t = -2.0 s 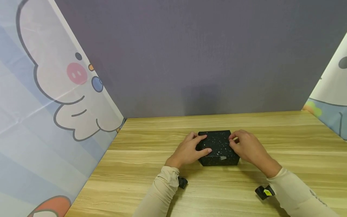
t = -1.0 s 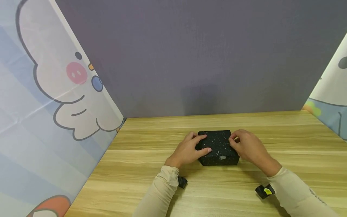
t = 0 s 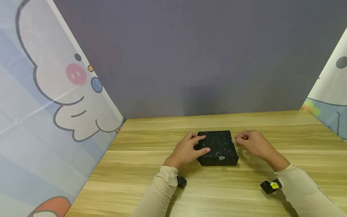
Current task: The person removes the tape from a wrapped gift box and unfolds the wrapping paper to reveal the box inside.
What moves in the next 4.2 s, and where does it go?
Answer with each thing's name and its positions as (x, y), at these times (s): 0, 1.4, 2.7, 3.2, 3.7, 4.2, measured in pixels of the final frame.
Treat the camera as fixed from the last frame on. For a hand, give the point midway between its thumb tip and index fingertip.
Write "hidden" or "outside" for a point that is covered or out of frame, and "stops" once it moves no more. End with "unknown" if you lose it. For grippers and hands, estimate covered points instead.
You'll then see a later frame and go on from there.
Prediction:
clear tape piece: (234, 142) (245, 149) (224, 175) stops
right hand: (239, 142) (246, 140) (232, 144) (220, 147) stops

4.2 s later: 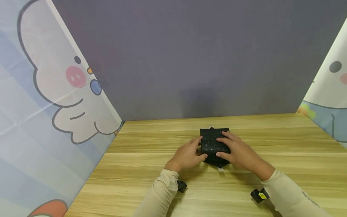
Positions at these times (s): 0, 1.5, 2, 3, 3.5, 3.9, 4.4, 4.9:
black speckled wrapping paper: (215, 146) (215, 148) (215, 148) (216, 147) (218, 148) (220, 146) (225, 144) (229, 144)
right hand: (219, 149) (220, 150) (220, 149) (222, 148) (227, 147) (235, 141) (245, 135) (256, 129)

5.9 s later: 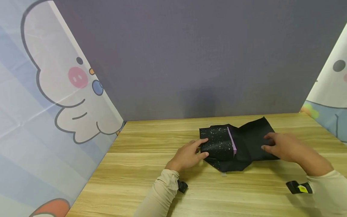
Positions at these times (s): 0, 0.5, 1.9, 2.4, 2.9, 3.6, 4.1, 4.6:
black speckled wrapping paper: (239, 146) (239, 148) (242, 151) (242, 151) (241, 152) (229, 162) (225, 164) (223, 164)
left hand: (210, 148) (210, 148) (220, 152) (213, 142) (200, 135) (178, 138) (187, 158) (186, 156)
right hand: (268, 144) (262, 157) unknown

